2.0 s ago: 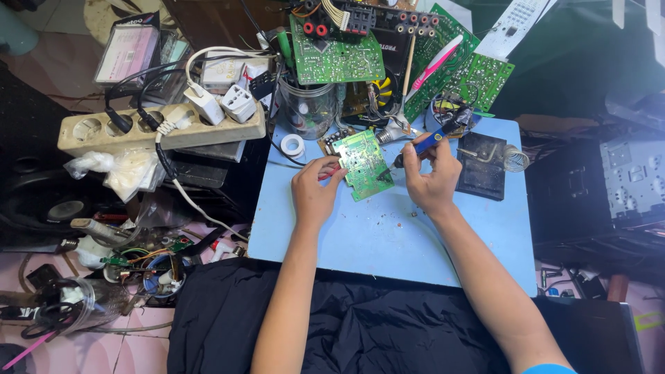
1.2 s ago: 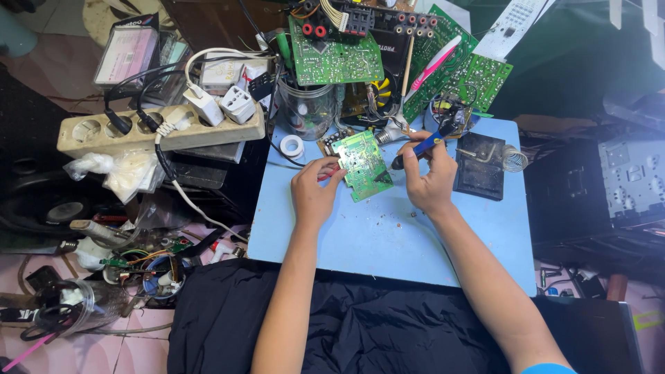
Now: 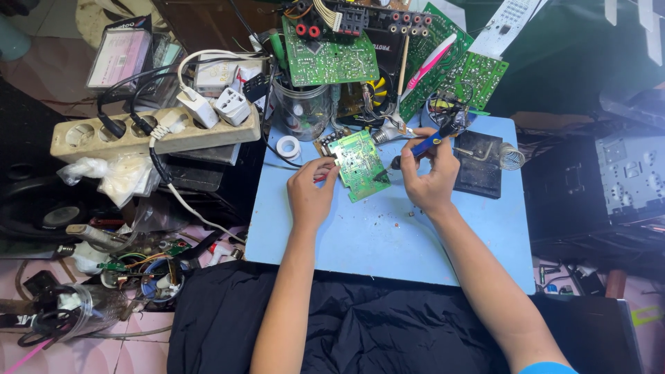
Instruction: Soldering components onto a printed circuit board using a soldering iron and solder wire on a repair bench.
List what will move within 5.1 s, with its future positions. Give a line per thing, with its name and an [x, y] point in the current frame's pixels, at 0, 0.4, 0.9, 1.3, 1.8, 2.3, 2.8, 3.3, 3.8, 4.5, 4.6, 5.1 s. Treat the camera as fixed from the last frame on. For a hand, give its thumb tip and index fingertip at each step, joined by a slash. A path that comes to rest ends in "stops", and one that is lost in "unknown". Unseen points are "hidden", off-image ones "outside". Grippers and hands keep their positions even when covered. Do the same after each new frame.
blue-handled soldering iron: [422, 146] [425, 147] [427, 144] [424, 146] [422, 143] [418, 108] [399, 96] [385, 101] [382, 100] [385, 96] [386, 99] [388, 103]
small green circuit board: [359, 165] [359, 166] [360, 164] [359, 163] [360, 161] [365, 152] [357, 152] [362, 156] [361, 154] stops
left hand: [336, 167]/[333, 161] [332, 168]/[333, 161] [335, 167]/[335, 160] [335, 165]/[333, 159] [338, 163]/[336, 159] [344, 147]/[342, 146] [335, 145]/[335, 146] [364, 173]/[338, 138] [364, 187]/[341, 131] [362, 185]/[345, 132] stops
right hand: [407, 146]/[415, 136] [412, 145]/[420, 137] [410, 143]/[419, 137] [411, 143]/[419, 137] [404, 144]/[417, 134] [401, 115]/[411, 104] [389, 122]/[391, 101] [380, 131]/[386, 113] [375, 133]/[383, 111] [377, 132]/[386, 107] [378, 133]/[386, 110] [378, 134]/[389, 113]

